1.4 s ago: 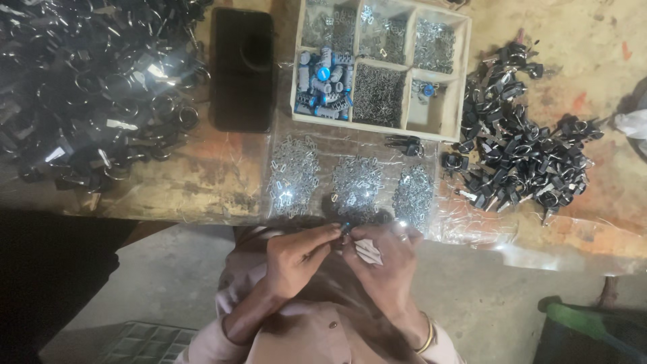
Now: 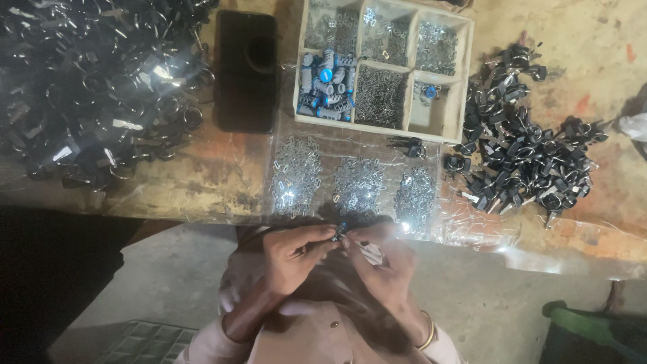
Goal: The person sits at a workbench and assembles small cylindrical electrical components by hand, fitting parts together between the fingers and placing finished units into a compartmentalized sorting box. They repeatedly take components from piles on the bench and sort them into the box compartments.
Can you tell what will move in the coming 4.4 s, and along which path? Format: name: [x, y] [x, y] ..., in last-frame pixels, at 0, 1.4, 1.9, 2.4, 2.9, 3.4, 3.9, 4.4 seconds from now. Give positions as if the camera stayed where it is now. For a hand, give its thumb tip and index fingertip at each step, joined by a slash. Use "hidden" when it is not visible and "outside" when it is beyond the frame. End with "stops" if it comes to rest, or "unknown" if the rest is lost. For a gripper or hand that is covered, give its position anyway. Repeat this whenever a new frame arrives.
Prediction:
grey lock cylinder with blue cap: [340, 234] [336, 208] [342, 206] [348, 218] [317, 203] [319, 196] [323, 193] [320, 212]
left hand: [331, 243]/[330, 229] [331, 222]/[326, 206] [330, 221]/[331, 202] [340, 231]/[337, 217] [310, 217]/[305, 196] [310, 211]/[306, 192] [311, 211]/[312, 194] [322, 222]/[320, 201]
right hand: [350, 242]/[356, 234] [358, 223]/[361, 214] [351, 219]/[365, 199] [373, 225]/[371, 214] [371, 220]/[384, 199] [354, 213]/[348, 205] [328, 209]/[339, 194] [356, 170]/[353, 165]

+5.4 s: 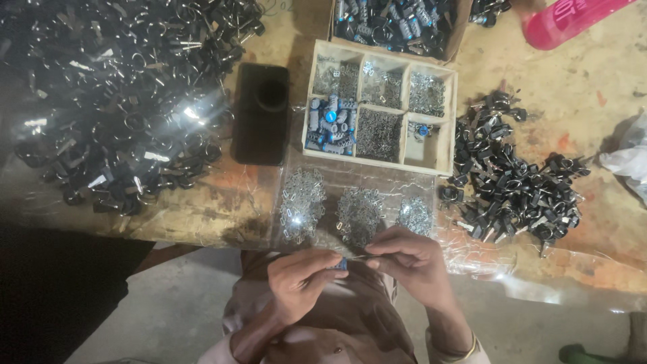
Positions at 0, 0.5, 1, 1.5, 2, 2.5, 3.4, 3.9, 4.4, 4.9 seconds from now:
grey lock cylinder with blue cap: [340, 265] [344, 274] outside hidden hidden hidden hidden hidden hidden hidden
black-headed keys on a ring: [378, 258] [369, 278] outside hidden hidden hidden hidden hidden hidden hidden
grey lock cylinder with blue cap: hidden hidden hidden hidden hidden hidden [370, 170] [366, 164] [369, 174] [368, 187]
left hand: [332, 266]/[335, 256] [345, 282]/[339, 267] [350, 298]/[338, 274] [329, 285]/[326, 268] [334, 185]/[329, 167] [331, 182]/[328, 173] [368, 173]/[370, 162] [363, 173]/[366, 155] [362, 184]/[365, 168] [364, 195]/[365, 179]
right hand: [375, 265]/[371, 249] [354, 283]/[351, 268] [582, 38]/[563, 47] [468, 198]/[472, 181] [458, 218]/[462, 193] [464, 216]/[470, 209] [409, 212]/[415, 202] [382, 175]/[388, 168] [388, 171]/[387, 163] [379, 184]/[372, 182]

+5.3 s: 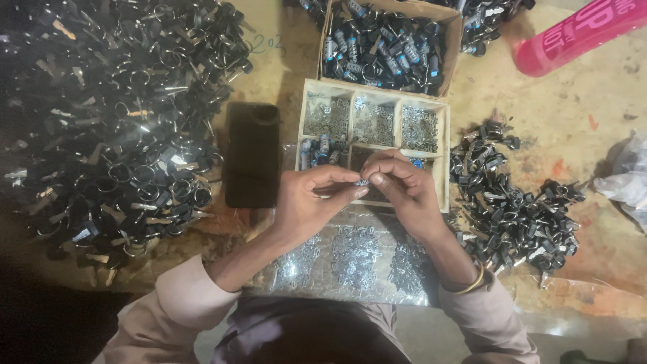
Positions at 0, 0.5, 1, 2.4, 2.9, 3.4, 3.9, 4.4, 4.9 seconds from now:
grey lock cylinder with blue cap: [362, 183] [365, 173] [362, 176] [360, 175] [364, 172] [365, 168] [361, 171] [365, 168] [368, 158]
left hand: [359, 192]/[358, 177] [358, 186]/[358, 170] [358, 186]/[358, 170] [356, 183]/[358, 169] [353, 180]/[356, 168] [354, 177]/[357, 166] [355, 177]/[356, 167] [358, 176]/[358, 164] [360, 166]/[360, 155]
right hand: [371, 180]/[365, 179] [379, 173]/[380, 169] [374, 175]/[374, 167] [376, 178]/[374, 165] [383, 163]/[380, 148] [384, 161]/[386, 158] [373, 172]/[371, 162] [375, 169]/[368, 156] [419, 218]/[424, 210]

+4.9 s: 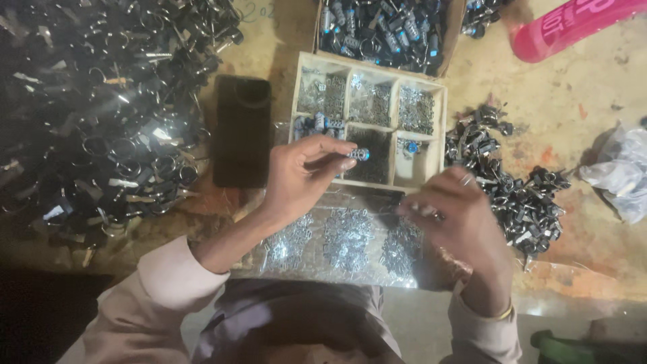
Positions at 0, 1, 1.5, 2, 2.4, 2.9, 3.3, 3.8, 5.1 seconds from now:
grey lock cylinder with blue cap: [358, 154] [322, 274] [329, 271] [330, 274] [325, 271] [328, 268] [329, 269] [291, 265] [312, 265]
left hand: [349, 162]/[350, 151] [314, 284]/[313, 268] [317, 283]/[319, 268] [321, 285]/[321, 269] [319, 282]/[315, 268] [323, 279]/[319, 266] [321, 280]/[321, 266] [285, 283]/[281, 269] [306, 278]/[303, 263]
right hand: [405, 213]/[410, 206] [368, 284]/[370, 281] [341, 282]/[348, 266] [358, 279]/[368, 258] [359, 292]/[358, 284] [346, 273]/[347, 268] [341, 280]/[347, 271] [311, 283]/[308, 255] [326, 277]/[330, 254]

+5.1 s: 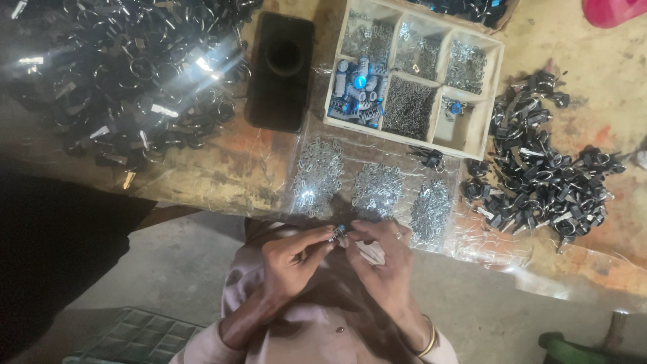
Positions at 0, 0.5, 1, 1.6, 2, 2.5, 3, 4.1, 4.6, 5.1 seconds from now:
grey lock cylinder with blue cap: [338, 233] [339, 233] [335, 240] [327, 233] [343, 232] [350, 246] [339, 239] [350, 235] [353, 245] [344, 237]
left hand: [329, 245]/[328, 229] [326, 246]/[329, 231] [328, 249]/[329, 237] [319, 244]/[316, 232] [335, 244]/[334, 229] [342, 256]/[341, 245] [332, 249]/[328, 233] [334, 250]/[339, 231] [344, 255]/[343, 242] [336, 249]/[332, 234]
right hand: [351, 246]/[357, 223] [345, 246]/[358, 228] [344, 247]/[346, 234] [351, 247]/[348, 235] [359, 242]/[360, 234] [374, 257]/[374, 252] [386, 249]/[404, 231] [355, 248]/[365, 234] [384, 246]/[388, 232] [380, 255]/[393, 234]

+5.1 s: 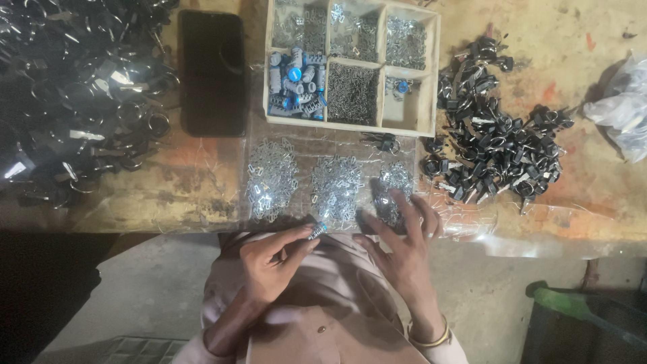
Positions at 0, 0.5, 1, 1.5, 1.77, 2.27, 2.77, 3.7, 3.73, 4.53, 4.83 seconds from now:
grey lock cylinder with blue cap: [318, 231] [319, 228] [327, 237] [322, 254] [317, 244] [316, 235] [316, 235] hidden hidden hidden hidden
black-headed keys on a ring: [382, 142] [382, 142] [382, 142] [382, 142] [382, 142] [426, 168] [351, 230] hidden hidden hidden hidden
left hand: [313, 243]/[306, 229] [314, 240]/[310, 224] [316, 247]/[316, 232] [315, 254]/[286, 253] [311, 246]/[275, 252] [309, 238]/[276, 245] [310, 237]/[278, 244] [325, 264]/[303, 253] [323, 262]/[302, 252] [290, 167]/[286, 162] [317, 122]/[308, 102]
right hand: [358, 242]/[368, 219] [332, 241]/[337, 230] [333, 252]/[335, 219] [330, 263]/[325, 244] [359, 214]/[356, 196] [415, 181]/[427, 167] [345, 234]/[344, 224] [436, 126]/[433, 90] [466, 92]/[463, 62] [435, 168]/[436, 158] [461, 156]/[468, 155]

